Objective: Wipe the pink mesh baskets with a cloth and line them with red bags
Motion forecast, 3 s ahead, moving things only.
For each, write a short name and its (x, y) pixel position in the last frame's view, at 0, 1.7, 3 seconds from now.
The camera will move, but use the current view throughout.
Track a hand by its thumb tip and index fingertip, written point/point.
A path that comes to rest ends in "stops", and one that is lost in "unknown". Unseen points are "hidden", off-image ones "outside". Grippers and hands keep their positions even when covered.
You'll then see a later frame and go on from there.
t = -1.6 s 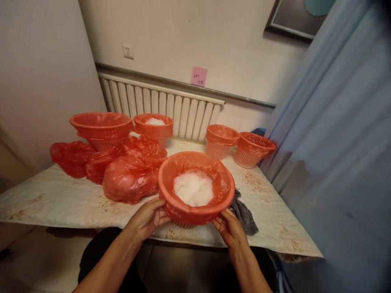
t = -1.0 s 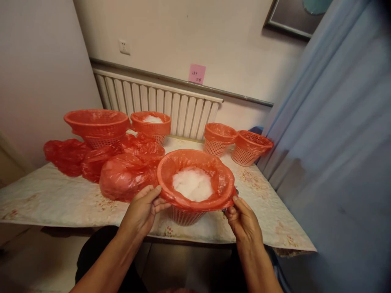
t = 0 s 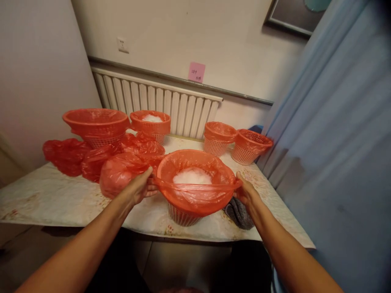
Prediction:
red plastic bag with white contents: (196, 181) (194, 173) (194, 171)
left hand: (155, 169)/(157, 175) (162, 144)/(163, 142) (165, 166)/(169, 159)
right hand: (233, 173)/(229, 178) (224, 145)/(223, 142) (224, 188)/(220, 187)

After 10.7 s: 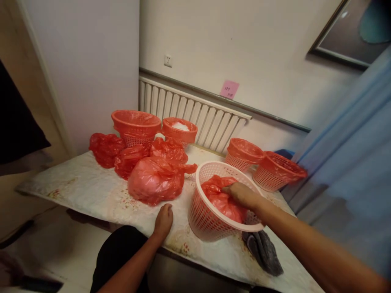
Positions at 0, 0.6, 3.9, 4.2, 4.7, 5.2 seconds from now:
pink mesh basket: (222, 203) (228, 213) (224, 205) (224, 205) (226, 199) (221, 197)
red plastic bag with white contents: (223, 198) (226, 193) (158, 149) stops
left hand: (169, 210)/(174, 208) (212, 211)/(213, 198) (168, 180)/(171, 171) (189, 182)/(189, 172) (244, 231)/(235, 233) (240, 229)/(229, 229)
right hand: (228, 195)/(225, 201) (248, 188)/(245, 192) (178, 151)/(175, 143) (219, 169)/(214, 163) (254, 226)/(247, 229) (260, 237)/(261, 225)

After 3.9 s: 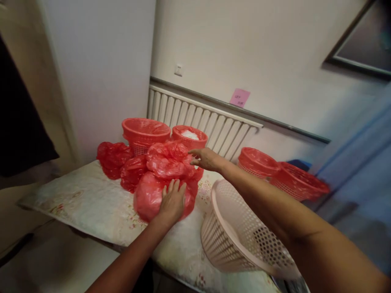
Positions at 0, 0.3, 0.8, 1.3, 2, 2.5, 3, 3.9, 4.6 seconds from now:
pink mesh basket: (247, 230) (247, 230) (251, 222) (244, 218) (245, 217) (244, 219) (244, 222) (298, 292) (289, 283)
gray cloth: (298, 284) (298, 284) (298, 284) (298, 284) (297, 268) (309, 247) (303, 248) (286, 207) (262, 203)
left hand: (183, 196)/(185, 185) (211, 203)/(210, 190) (288, 275)/(275, 275) (282, 271)/(265, 268) (283, 271)/(267, 270) (273, 254)/(266, 249) (238, 203)/(241, 194) (271, 240)/(285, 222) (263, 244)/(276, 214)
right hand: (196, 164)/(191, 155) (246, 188)/(239, 180) (300, 268)/(289, 269) (308, 282)/(308, 266) (317, 271)/(306, 266) (306, 233)/(305, 235) (300, 238)/(298, 223) (282, 218)/(274, 212) (296, 213)/(285, 203)

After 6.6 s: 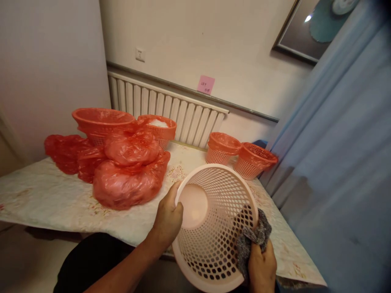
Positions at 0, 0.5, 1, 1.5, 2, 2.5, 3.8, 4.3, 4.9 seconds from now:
pink mesh basket: (213, 225) (211, 210) (204, 222) (206, 218) (207, 213) (207, 222) (211, 216) (209, 206) (214, 214)
gray cloth: (253, 241) (254, 200) (235, 186) (239, 205) (232, 230) (225, 193) (282, 249) (248, 241) (192, 232)
left hand: (179, 203)/(183, 182) (182, 183)/(183, 179) (195, 182)/(199, 183) (191, 182)/(197, 181) (187, 192)/(191, 190) (199, 193)/(202, 195) (179, 213)/(184, 208) (182, 219)/(186, 213) (182, 230)/(186, 221)
right hand: (255, 236)/(255, 226) (257, 205)/(254, 190) (236, 193)/(237, 176) (241, 192)/(236, 184) (242, 217)/(240, 212) (228, 195)/(221, 185) (300, 249)/(303, 243) (280, 231)/(283, 225) (195, 236)/(195, 221)

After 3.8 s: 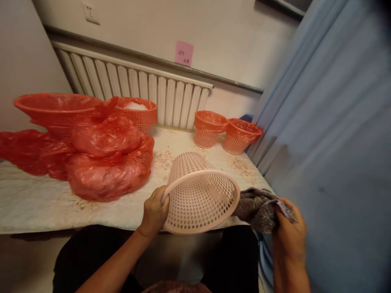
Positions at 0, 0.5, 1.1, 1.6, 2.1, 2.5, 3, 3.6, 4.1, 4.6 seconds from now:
pink mesh basket: (199, 192) (196, 183) (202, 190) (206, 191) (194, 184) (199, 182) (199, 181) (194, 184) (196, 184) (200, 182)
gray cloth: (261, 208) (231, 207) (185, 209) (199, 203) (176, 202) (192, 195) (182, 210) (190, 195) (189, 196) (192, 194)
left hand: (166, 195)/(170, 189) (170, 200)/(173, 194) (171, 210)/(174, 201) (173, 223)/(175, 228) (162, 208)/(164, 211) (172, 210)/(173, 213) (173, 211)/(173, 216) (172, 206)/(170, 213) (176, 197)/(171, 207) (180, 215)/(180, 211)
right hand: (276, 206)/(279, 201) (259, 195)/(262, 189) (187, 212)/(186, 199) (204, 188)/(199, 186) (179, 210)/(176, 209) (195, 201)/(189, 198) (180, 201)/(176, 196) (191, 201)/(185, 200) (191, 206)/(189, 209) (195, 201)/(190, 198)

